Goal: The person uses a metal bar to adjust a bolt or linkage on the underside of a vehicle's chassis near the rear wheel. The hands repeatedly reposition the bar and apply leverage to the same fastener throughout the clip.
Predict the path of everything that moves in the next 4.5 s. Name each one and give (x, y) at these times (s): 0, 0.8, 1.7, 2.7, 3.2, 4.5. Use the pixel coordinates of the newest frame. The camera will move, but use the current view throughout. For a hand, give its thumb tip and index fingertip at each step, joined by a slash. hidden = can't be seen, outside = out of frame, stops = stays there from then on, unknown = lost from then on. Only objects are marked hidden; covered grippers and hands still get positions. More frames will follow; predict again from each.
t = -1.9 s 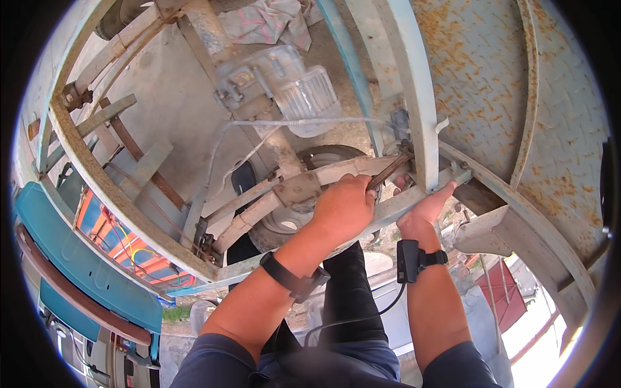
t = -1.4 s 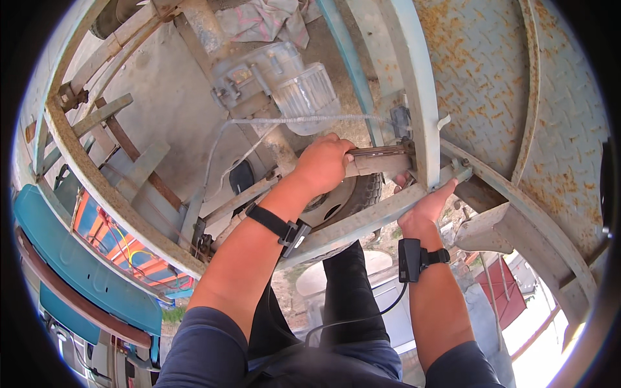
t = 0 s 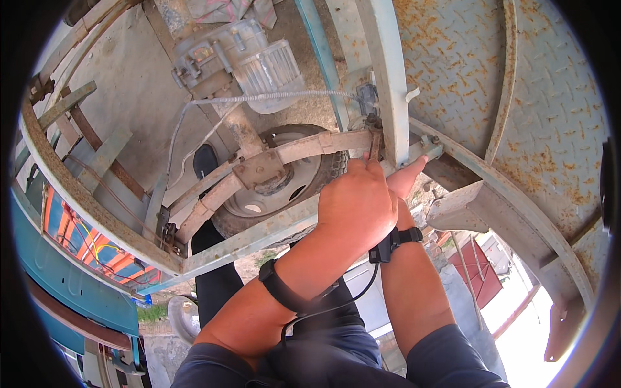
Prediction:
dark rusty wrench: (374, 151) (337, 135) (357, 151) (375, 149) (358, 147) (364, 149)
left hand: (381, 190)/(369, 172) (317, 152)/(324, 136) (345, 180)/(343, 162) (388, 194)/(386, 168) (346, 179)/(344, 161) (355, 178)/(350, 167)
right hand: (424, 156)/(386, 139) (422, 157)/(384, 142) (423, 155)/(388, 139) (414, 155)/(372, 150) (422, 156)/(387, 139) (424, 156)/(389, 139)

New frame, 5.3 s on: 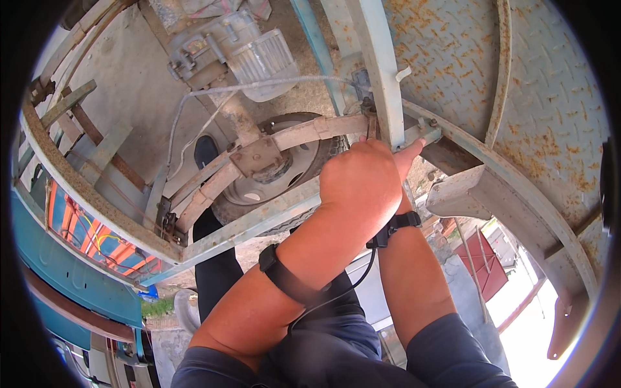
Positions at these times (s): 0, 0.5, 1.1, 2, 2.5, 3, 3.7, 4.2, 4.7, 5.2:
dark rusty wrench: (372, 132) (372, 129) (365, 130) (364, 130) (359, 124) (349, 123) (342, 120) (341, 119) (337, 117) (336, 116)
left hand: (374, 172)/(402, 146) (376, 173)/(368, 158) (359, 169)/(352, 154) (360, 168)/(353, 150) (346, 155)/(344, 137) (330, 147)/(335, 131) (321, 137)/(326, 123) (331, 125)/(314, 130) (327, 122)/(310, 126) (325, 118)/(306, 124)
right hand: (418, 145)/(383, 134) (421, 144)/(387, 132) (425, 137)/(385, 127) (420, 140)/(386, 127) (418, 140)/(385, 127) (420, 140)/(382, 127) (422, 141)/(381, 127) (419, 141)/(379, 128) (420, 141)/(381, 128) (372, 174)/(334, 167)

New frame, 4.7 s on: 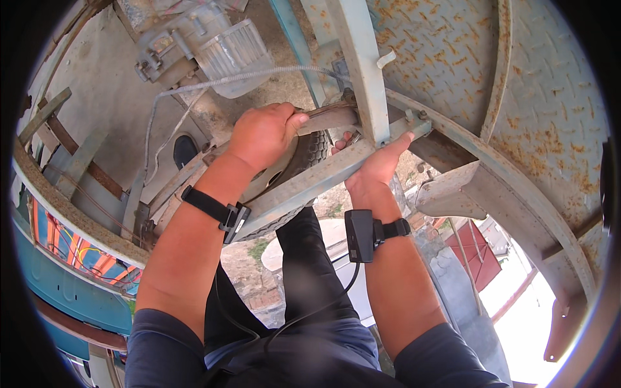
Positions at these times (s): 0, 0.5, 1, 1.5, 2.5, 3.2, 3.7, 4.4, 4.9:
dark rusty wrench: (316, 111) (315, 110) (314, 111) (314, 110) (282, 120) (302, 105) (306, 101) (317, 117) (314, 111)
silver combination wrench: hidden hidden (314, 201) (322, 196) (343, 195) (363, 186) (360, 187) (356, 188) (357, 176)
left hand: (305, 118)/(287, 122) (302, 113)/(283, 120) (301, 115)/(281, 120) (303, 118)/(283, 122) (265, 136)/(251, 138) (285, 115)/(278, 113) (290, 109)/(285, 107) (307, 135)/(295, 134) (303, 126)/(292, 124)
right hand: (409, 135)/(365, 121) (356, 172)/(315, 165) (334, 173)/(310, 178) (344, 173)/(319, 182) (355, 187)/(336, 200) (361, 195)/(344, 197) unknown

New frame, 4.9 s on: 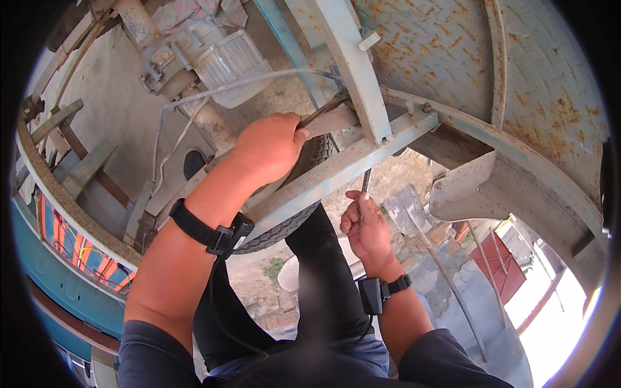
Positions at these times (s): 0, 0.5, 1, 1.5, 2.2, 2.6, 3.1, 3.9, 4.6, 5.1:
dark rusty wrench: (313, 115) (305, 117) (285, 100) (290, 98) (289, 98) (288, 97) (290, 101) stops
silver combination wrench: (366, 184) (352, 182) (336, 156) (333, 138) (324, 132) (322, 129) (336, 147) (310, 135) (323, 115) (305, 132)
left hand: (302, 131)/(292, 131) (288, 138)/(285, 120) (262, 123)/(265, 108) (265, 123)/(267, 104) (266, 120)/(270, 102) (264, 121)/(267, 102) (267, 124)/(271, 105) stops
right hand: (365, 193)/(347, 196) (350, 199)/(334, 193) (332, 175)/(321, 157) (328, 151)/(322, 134) (309, 149)/(315, 131) (298, 153)/(317, 133) (326, 159)/(319, 145) (301, 152)/(325, 122) (311, 126)/(336, 110) (318, 130)/(346, 108)

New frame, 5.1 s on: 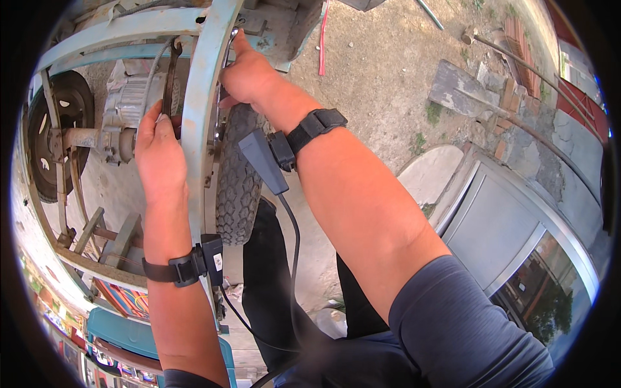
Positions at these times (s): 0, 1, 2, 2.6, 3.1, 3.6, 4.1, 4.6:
dark rusty wrench: (169, 84) (169, 85) (188, 79) (188, 78) (188, 82) (205, 74) (207, 73) (205, 69)
silver combination wrench: (221, 87) (221, 95) (279, 68) (279, 75) (296, 74) (287, 77) stops
left hand: (161, 117)/(164, 100) (161, 119)/(163, 103) (187, 111)/(188, 96) (186, 107)/(189, 93) (180, 108)/(184, 89) (194, 102)/(198, 86) (200, 89)/(205, 92) (199, 87)/(201, 99)
right hand: (222, 76)/(245, 36) (224, 66)/(238, 34) outside/(233, 8) outside/(236, 21) outside/(249, 22) outside/(244, 26) stops

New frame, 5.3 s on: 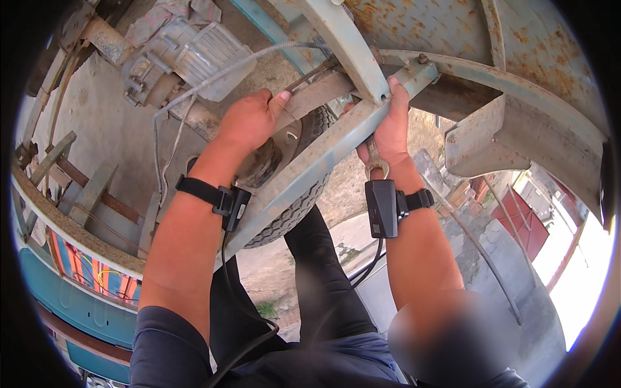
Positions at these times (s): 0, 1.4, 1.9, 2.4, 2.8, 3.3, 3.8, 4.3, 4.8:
dark rusty wrench: (299, 81) (279, 88) (296, 80) (298, 81) (309, 91) (279, 98) (293, 88) (298, 80) (308, 90)
left hand: (286, 93)/(266, 110) (266, 103)/(254, 108) (279, 93)/(283, 85) (281, 93)/(284, 86) (297, 112)/(284, 118) (263, 121)/(254, 124) (275, 106)/(276, 97) (279, 94)/(282, 85) (300, 115)/(286, 117)

